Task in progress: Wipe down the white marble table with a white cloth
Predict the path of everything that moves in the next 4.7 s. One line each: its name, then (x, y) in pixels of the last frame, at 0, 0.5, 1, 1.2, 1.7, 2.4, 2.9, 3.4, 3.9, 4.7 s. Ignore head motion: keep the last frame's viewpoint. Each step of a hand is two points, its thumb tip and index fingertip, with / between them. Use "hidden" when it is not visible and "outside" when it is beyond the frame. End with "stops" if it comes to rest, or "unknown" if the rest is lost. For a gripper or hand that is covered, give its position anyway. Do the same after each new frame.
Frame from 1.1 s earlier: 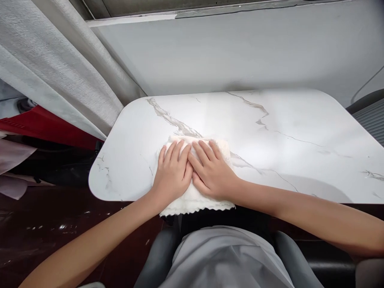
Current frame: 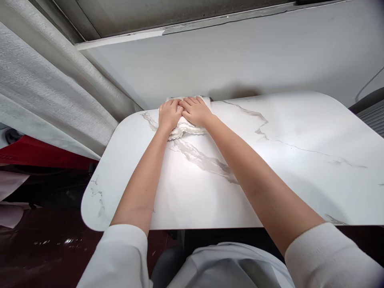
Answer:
white cleaning cloth: (186, 118) (198, 114) (209, 121) (212, 130) (223, 169) (272, 201) (256, 156) (235, 115) (247, 110) (270, 119)
left hand: (180, 106)/(184, 103) (193, 102)/(196, 101) (204, 110)/(206, 104) (208, 119)/(209, 111) (220, 157)/(216, 142) (274, 191)/(262, 163) (253, 144)/(251, 130) (230, 103)/(234, 101) (240, 95)/(241, 95) (270, 109)/(263, 102)
right hand: (184, 110)/(179, 106) (199, 105)/(193, 101) (209, 113)/(204, 106) (214, 123)/(208, 114) (225, 163)/(218, 145) (276, 196)/(263, 172) (259, 148)/(248, 135) (237, 103)/(230, 100) (249, 94)/(241, 93) (278, 108)/(265, 101)

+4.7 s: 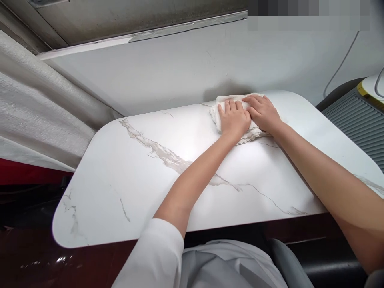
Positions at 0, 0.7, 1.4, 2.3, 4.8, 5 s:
white cleaning cloth: (244, 119) (280, 181) (320, 196) (267, 120) (337, 189) (320, 193)
left hand: (242, 110)/(237, 103) (284, 172)/(267, 151) (340, 187)/(319, 162) (268, 106)/(265, 98) (359, 183)/(339, 159) (340, 191)/(326, 164)
right hand: (250, 108)/(239, 102) (291, 165)/(270, 151) (347, 183)/(319, 164) (273, 101)/(261, 97) (362, 178)/(364, 152) (344, 183)/(345, 155)

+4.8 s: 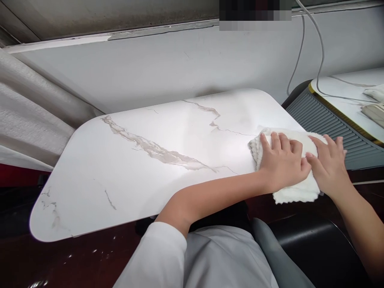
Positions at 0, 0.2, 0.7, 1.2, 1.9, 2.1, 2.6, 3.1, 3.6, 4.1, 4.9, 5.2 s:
white cleaning cloth: (291, 165) (278, 168) (264, 166) (240, 126) (232, 109) (230, 108) (222, 107) (216, 116) (230, 151) (224, 180) (198, 139) (193, 123)
left hand: (303, 157)/(291, 141) (290, 163)/(281, 145) (267, 159)/(260, 141) (239, 113)/(237, 108) (225, 95)/(224, 92) (222, 93)/(222, 90) (217, 92)/(216, 90) (211, 104)/(207, 100) (231, 138)/(223, 123) (226, 167)/(220, 146) (194, 127)/(193, 115) (190, 112)/(188, 105)
right hand: (307, 154)/(307, 134) (293, 159)/(293, 136) (267, 146)/(265, 134) (243, 110)/(242, 102) (232, 94)/(232, 89) (230, 92)/(230, 87) (223, 90)/(226, 87) (216, 102)/(217, 96) (232, 134)/(229, 119) (229, 163)/(228, 136) (198, 123)/(198, 115) (195, 111)/(194, 104)

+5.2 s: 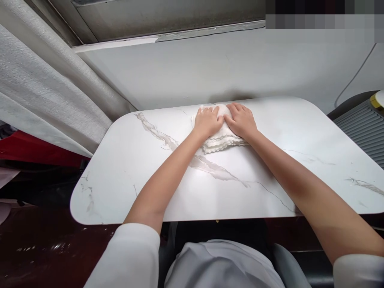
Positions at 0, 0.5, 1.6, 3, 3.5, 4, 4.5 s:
white cleaning cloth: (222, 128) (219, 119) (205, 133) (172, 193) (173, 143) (171, 122) (165, 119)
left hand: (221, 116)/(219, 108) (214, 106)/(214, 100) (202, 118)/(201, 111) (167, 176)/(170, 159) (170, 129)/(173, 121) (168, 111)/(170, 106) (161, 107)/(164, 102)
right hand: (226, 115)/(225, 108) (220, 107)/(220, 101) (208, 117)/(208, 110) (171, 186)/(171, 162) (173, 135)/(174, 122) (171, 115)/(172, 106) (164, 110)/(166, 103)

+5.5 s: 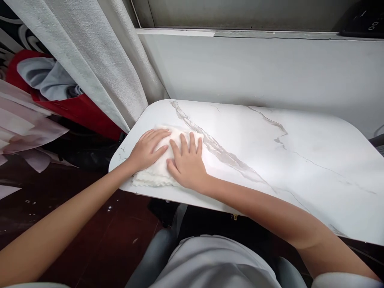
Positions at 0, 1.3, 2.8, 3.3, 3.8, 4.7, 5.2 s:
white cleaning cloth: (163, 159) (151, 147) (162, 120) (149, 154) (154, 178) (176, 125) (184, 111)
left hand: (166, 145)/(173, 135) (147, 132)/(146, 125) (157, 107)/(157, 104) (144, 136)/(143, 130) (146, 160)/(145, 148) (171, 112)/(173, 107) (181, 98)/(183, 96)
right hand: (168, 159)/(171, 140) (157, 137)/(161, 125) (165, 115)/(171, 105) (155, 147)/(160, 131) (157, 177)/(161, 153) (180, 121)/(181, 109) (190, 106)/(191, 97)

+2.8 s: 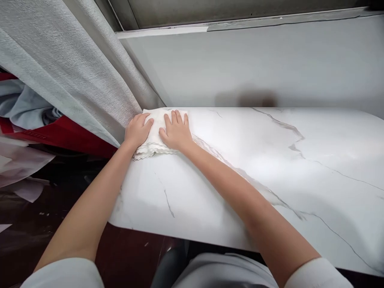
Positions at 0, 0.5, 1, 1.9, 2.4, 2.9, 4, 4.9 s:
white cleaning cloth: (157, 133) (146, 176) (153, 208) (174, 138) (181, 120) (197, 119) (214, 196) (265, 201)
left hand: (151, 119)/(150, 115) (138, 158)/(137, 148) (140, 189)/(140, 170) (167, 124)/(169, 116) (176, 106)/(178, 102) (192, 104)/(194, 102) (207, 175)/(204, 157) (264, 181)/(262, 162)
right hand: (161, 128)/(166, 115) (151, 170)/(156, 148) (155, 210)/(158, 178) (178, 133)/(178, 119) (187, 114)/(187, 104) (204, 113)/(204, 102) (221, 192)/(220, 165) (273, 193)/(265, 166)

